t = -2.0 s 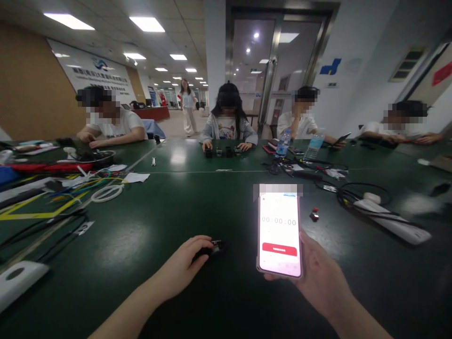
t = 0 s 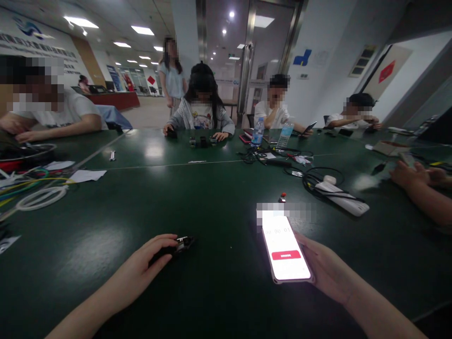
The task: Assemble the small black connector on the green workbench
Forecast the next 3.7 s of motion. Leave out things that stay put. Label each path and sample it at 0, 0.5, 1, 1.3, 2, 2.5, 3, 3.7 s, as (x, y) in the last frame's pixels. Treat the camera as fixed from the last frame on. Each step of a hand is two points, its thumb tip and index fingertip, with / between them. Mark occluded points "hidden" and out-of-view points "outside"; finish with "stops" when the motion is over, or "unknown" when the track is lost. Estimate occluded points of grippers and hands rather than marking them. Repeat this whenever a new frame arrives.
smartphone: (283, 245) (295, 254) (297, 259) stops
left hand: (170, 255)/(179, 245) (167, 255)/(175, 244) (168, 257)/(175, 244) (170, 255)/(173, 246) stops
right hand: (291, 238)/(279, 234) (297, 239)/(286, 243) (316, 251)/(303, 246) (334, 270)/(320, 257) (333, 260)/(321, 269) (330, 258)/(323, 275) (331, 259)/(312, 260) (351, 254)/(341, 271)

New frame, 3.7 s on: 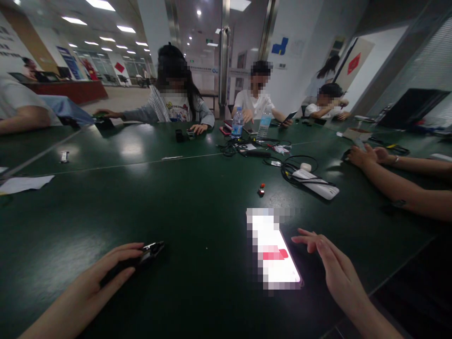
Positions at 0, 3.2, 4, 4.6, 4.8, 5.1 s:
smartphone: (273, 249) (280, 239) (280, 244) (280, 241) (280, 242) (271, 239)
black connector housing: (148, 253) (157, 255) (160, 252) stops
left hand: (130, 270)/(137, 256) (145, 268)/(160, 253) (147, 267)/(158, 252) unknown
right hand: (320, 240)/(312, 256) (286, 254)/(303, 224) (285, 268)/(306, 232) (280, 260)/(297, 220) (281, 257)/(297, 220) (322, 240)/(327, 220)

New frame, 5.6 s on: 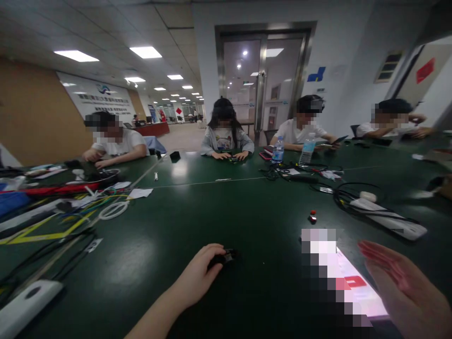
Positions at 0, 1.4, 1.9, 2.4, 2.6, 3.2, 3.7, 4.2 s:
small metallic connector insert: hidden (229, 256) (227, 256) (228, 255) (230, 250) (245, 236) (245, 237) (231, 247)
right hand: (366, 261)/(360, 247) (237, 260)/(227, 254) (235, 260)/(227, 259) (235, 255)/(228, 256) (237, 249)/(231, 250) (250, 234)/(243, 233) (250, 236)/(243, 234) (238, 249)/(229, 244)

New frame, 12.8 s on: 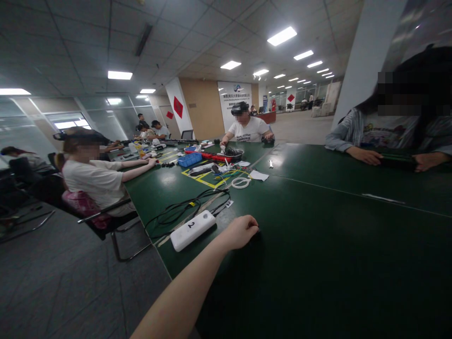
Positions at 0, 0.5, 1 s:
left hand: (256, 229)/(257, 229) (249, 220)/(252, 220) (250, 220)/(252, 220)

